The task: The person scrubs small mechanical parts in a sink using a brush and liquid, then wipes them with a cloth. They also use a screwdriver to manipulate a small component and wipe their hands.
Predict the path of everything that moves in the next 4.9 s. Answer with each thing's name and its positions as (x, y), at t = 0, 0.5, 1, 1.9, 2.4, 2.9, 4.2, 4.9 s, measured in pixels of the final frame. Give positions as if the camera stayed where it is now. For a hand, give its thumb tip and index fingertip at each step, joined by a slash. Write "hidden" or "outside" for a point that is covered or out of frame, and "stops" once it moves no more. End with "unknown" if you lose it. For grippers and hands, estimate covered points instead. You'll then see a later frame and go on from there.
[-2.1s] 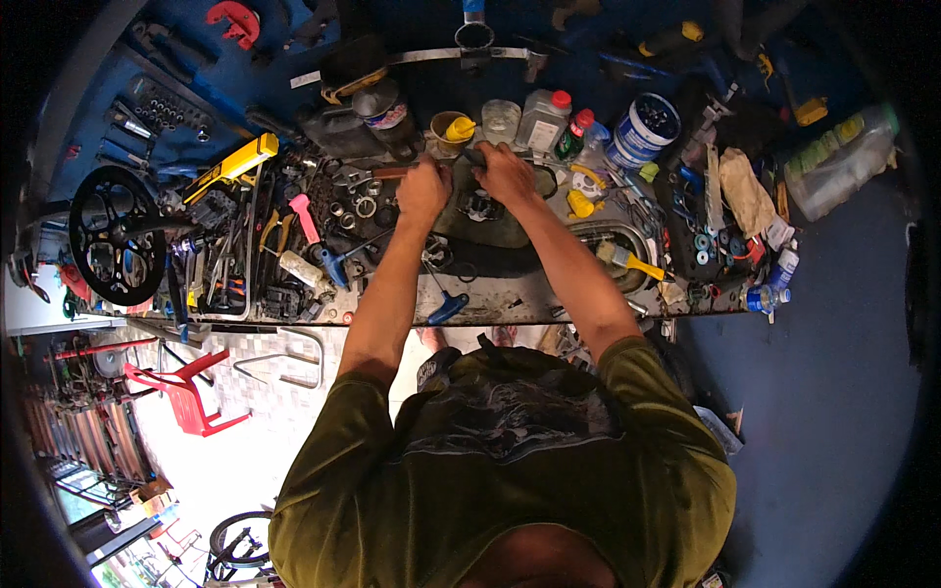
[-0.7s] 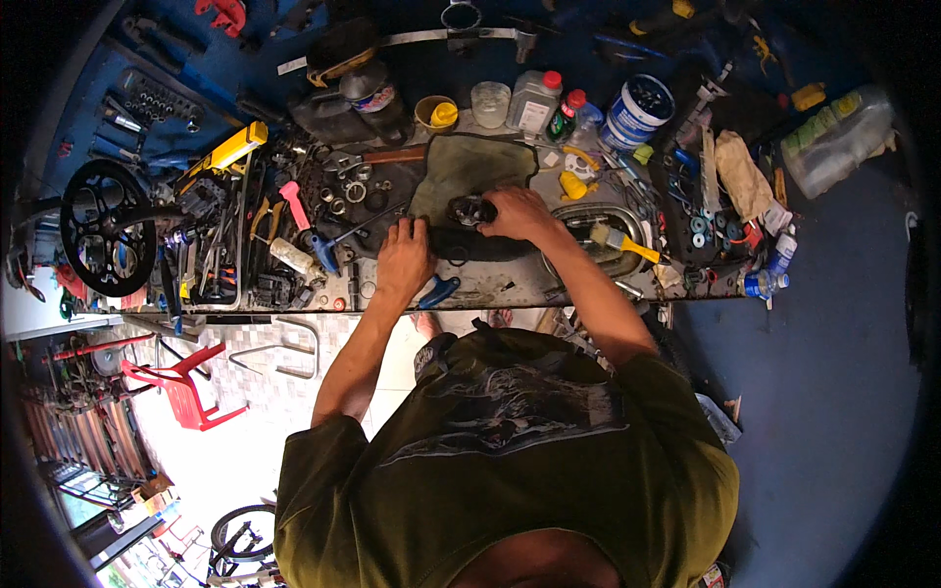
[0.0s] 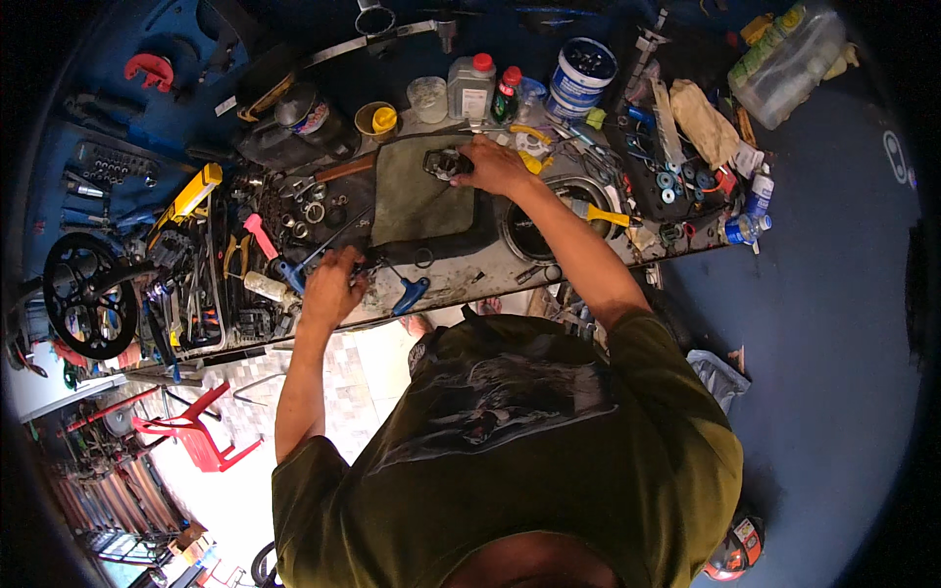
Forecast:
metal clipless pedal body: (359, 272) (414, 184) stops
left hand: (358, 278)/(357, 257) (401, 171)/(396, 168) (530, 229)/(528, 214) (369, 324)/(362, 336) (290, 455)/(287, 456) (290, 478)/(285, 479) (200, 445)/(202, 448) (255, 448)/(252, 433)
right hand: (456, 183)/(462, 154) (603, 192)/(611, 176) (608, 215)/(611, 196) (407, 327)/(392, 310) (310, 460)/(297, 448) (274, 465)/(268, 455) (218, 446)/(215, 431) (281, 474)/(284, 460)

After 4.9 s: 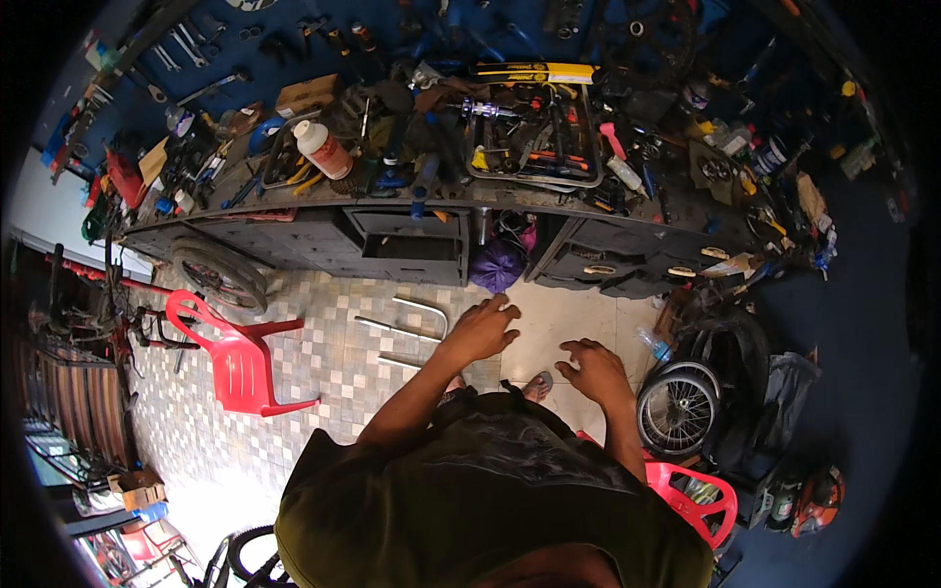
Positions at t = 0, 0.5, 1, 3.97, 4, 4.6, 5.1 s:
tire inflator with round gauge: hidden hidden hidden (796, 263) (795, 261) (794, 266) (777, 273)
black air hose with brass coupler: hidden hidden hidden (767, 322) (767, 333) (765, 385) (762, 389)
left hand: (515, 334)/(516, 316) (423, 145)/(419, 138) (358, 127)/(348, 128) (776, 276)/(769, 278) (776, 274)/(769, 276) (787, 282)/(772, 267) (760, 282)/(746, 279)
right hand: (561, 368)/(566, 350) (565, 361)/(567, 341) (547, 366)/(558, 352) (770, 328)/(762, 331) (770, 332)/(762, 334) (768, 382)/(760, 385) (762, 390)/(763, 386)

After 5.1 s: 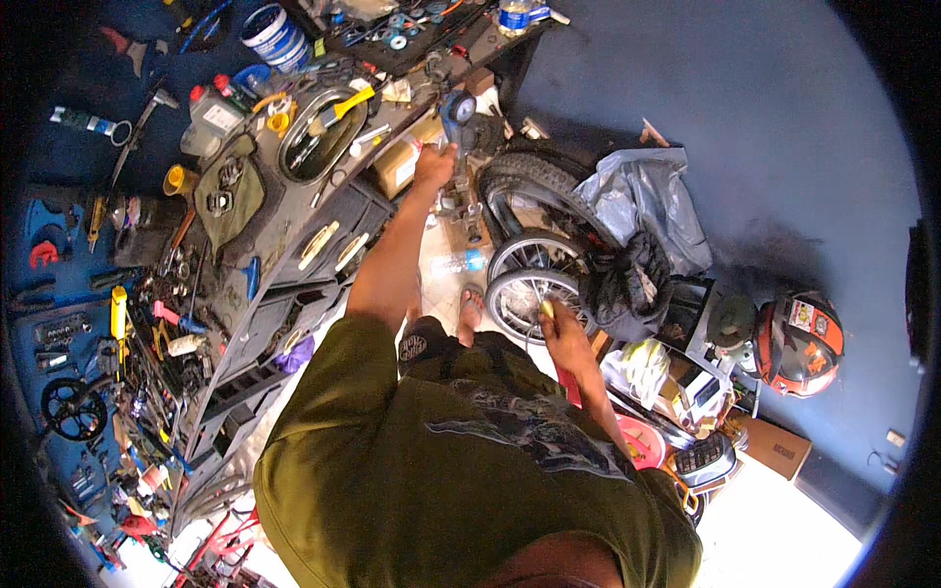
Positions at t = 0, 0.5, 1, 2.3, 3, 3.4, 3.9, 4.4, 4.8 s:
silver air blow gun: hidden (358, 267) (267, 351) (421, 183) (382, 230) (338, 375) (379, 490) (370, 485) (363, 474)
black air hose with brass coupler: (547, 309) (404, 278) (311, 350) (450, 197) (420, 260) hidden hidden hidden hidden
steel pedal spindle: hidden hidden hidden (318, 148) (283, 116) (329, 389) (378, 480) (374, 473) (373, 460)
left hand: (456, 143)/(441, 154) (315, 229)/(335, 254) (222, 321)/(246, 342) (313, 161)/(307, 154) (296, 142)/(292, 147) (337, 392)/(335, 387) (380, 481)/(377, 476) (378, 470)/(379, 472) (376, 458)/(370, 459)
right hand: (544, 315)/(551, 296) (417, 296)/(413, 271) (318, 364)/(323, 347) (416, 200)/(412, 186) (382, 210)/(371, 246) (338, 371)/(345, 379) (381, 492)/(381, 477) (373, 489)/(372, 474) (365, 479)/(365, 463)

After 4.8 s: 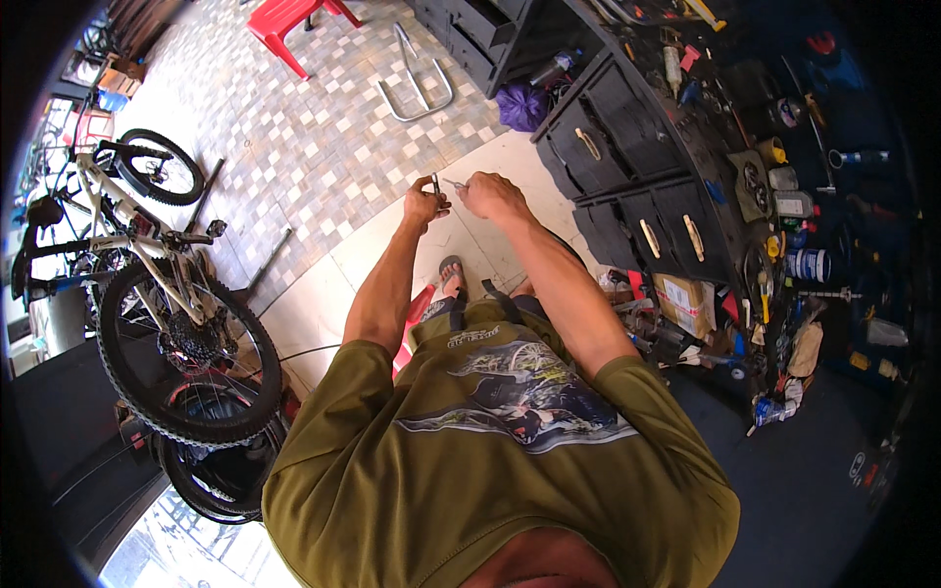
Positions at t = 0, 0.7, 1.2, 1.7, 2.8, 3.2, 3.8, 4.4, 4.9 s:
silver air blow gun: (463, 188) (459, 180) (454, 175) (451, 179) (452, 178) (452, 178) (452, 177) (456, 150) (450, 147)
steel pedal spindle: (437, 188) (428, 171) (423, 165) (420, 167) (427, 165) (426, 168) (421, 168) (403, 121) (409, 120)
left hand: (443, 194)/(437, 183) (428, 167)/(432, 169) (434, 166)/(427, 167) (431, 170)/(423, 166) (433, 169)/(426, 168) (429, 170)/(427, 170) (418, 164)/(429, 164) (398, 119)/(408, 122) (404, 121)/(412, 128)

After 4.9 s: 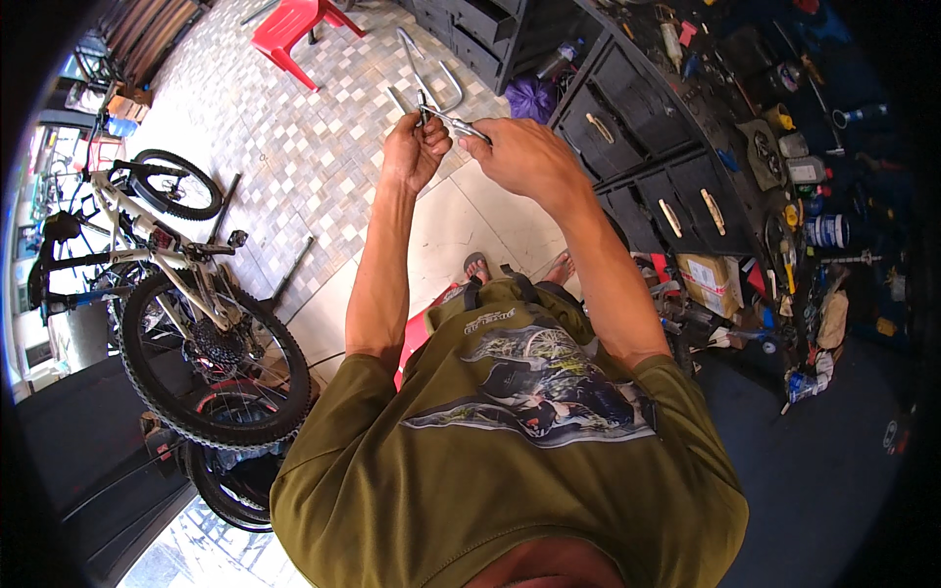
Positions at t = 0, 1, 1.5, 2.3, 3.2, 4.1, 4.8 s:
silver air blow gun: (465, 128) (470, 126) (478, 125) (516, 129) (725, 264) (663, 184) (630, 165)
steel pedal spindle: (422, 110) (432, 124) (440, 118) (408, 30) (637, 163) (599, 150) (550, 136)
left hand: (417, 111)/(426, 117) (428, 112)/(434, 118) (437, 109)/(439, 116) (382, 46)/(436, 28) (637, 145)/(646, 160) (598, 143)/(605, 147) (544, 126)/(553, 131)
right hand: (471, 138)/(486, 141) (477, 139)/(492, 143) (486, 136)/(499, 138) (509, 138)/(520, 129) (717, 265)/(711, 266) (668, 193)/(664, 193) (636, 174)/(635, 176)

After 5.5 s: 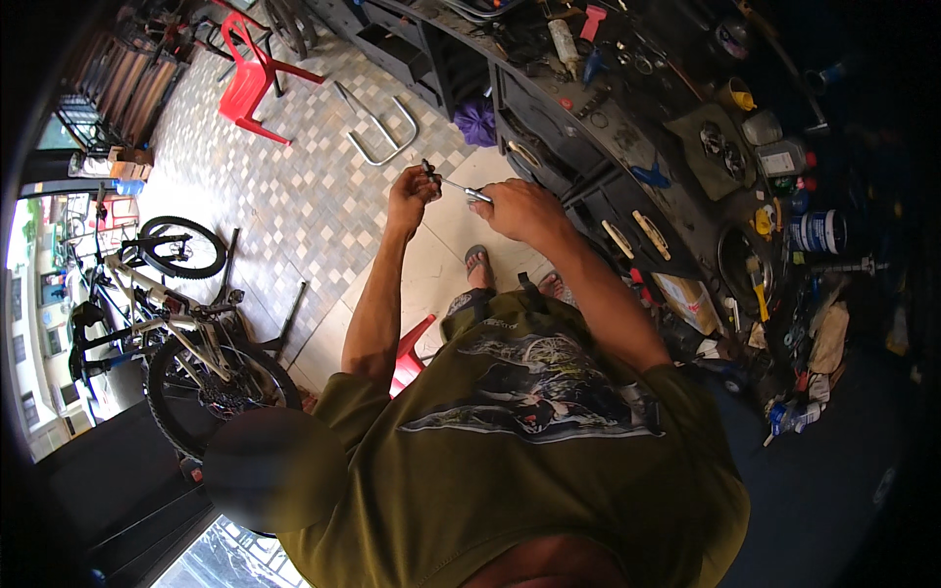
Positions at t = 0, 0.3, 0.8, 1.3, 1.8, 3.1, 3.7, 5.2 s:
silver air blow gun: (476, 194) (468, 190) (463, 186) (461, 183) (463, 183) (487, 169) (519, 179) (682, 300)
steel pedal spindle: (429, 171) (434, 174) (431, 177) (430, 177) (432, 176) (454, 174) (475, 174) (713, 169)
left hand: (434, 184)/(432, 168) (431, 188)/(429, 171) (430, 189)/(422, 174) (426, 191)/(426, 173) (433, 189)/(432, 173) (456, 183)/(453, 168) (480, 183)/(479, 157) (733, 233)/(739, 228)
right hand: (478, 206)/(494, 203) (471, 201)/(490, 201) (468, 193)/(485, 193) (466, 189)/(483, 190) (467, 187)/(483, 189) (488, 177)/(504, 179) (523, 187)/(535, 190) (681, 294)/(679, 292)

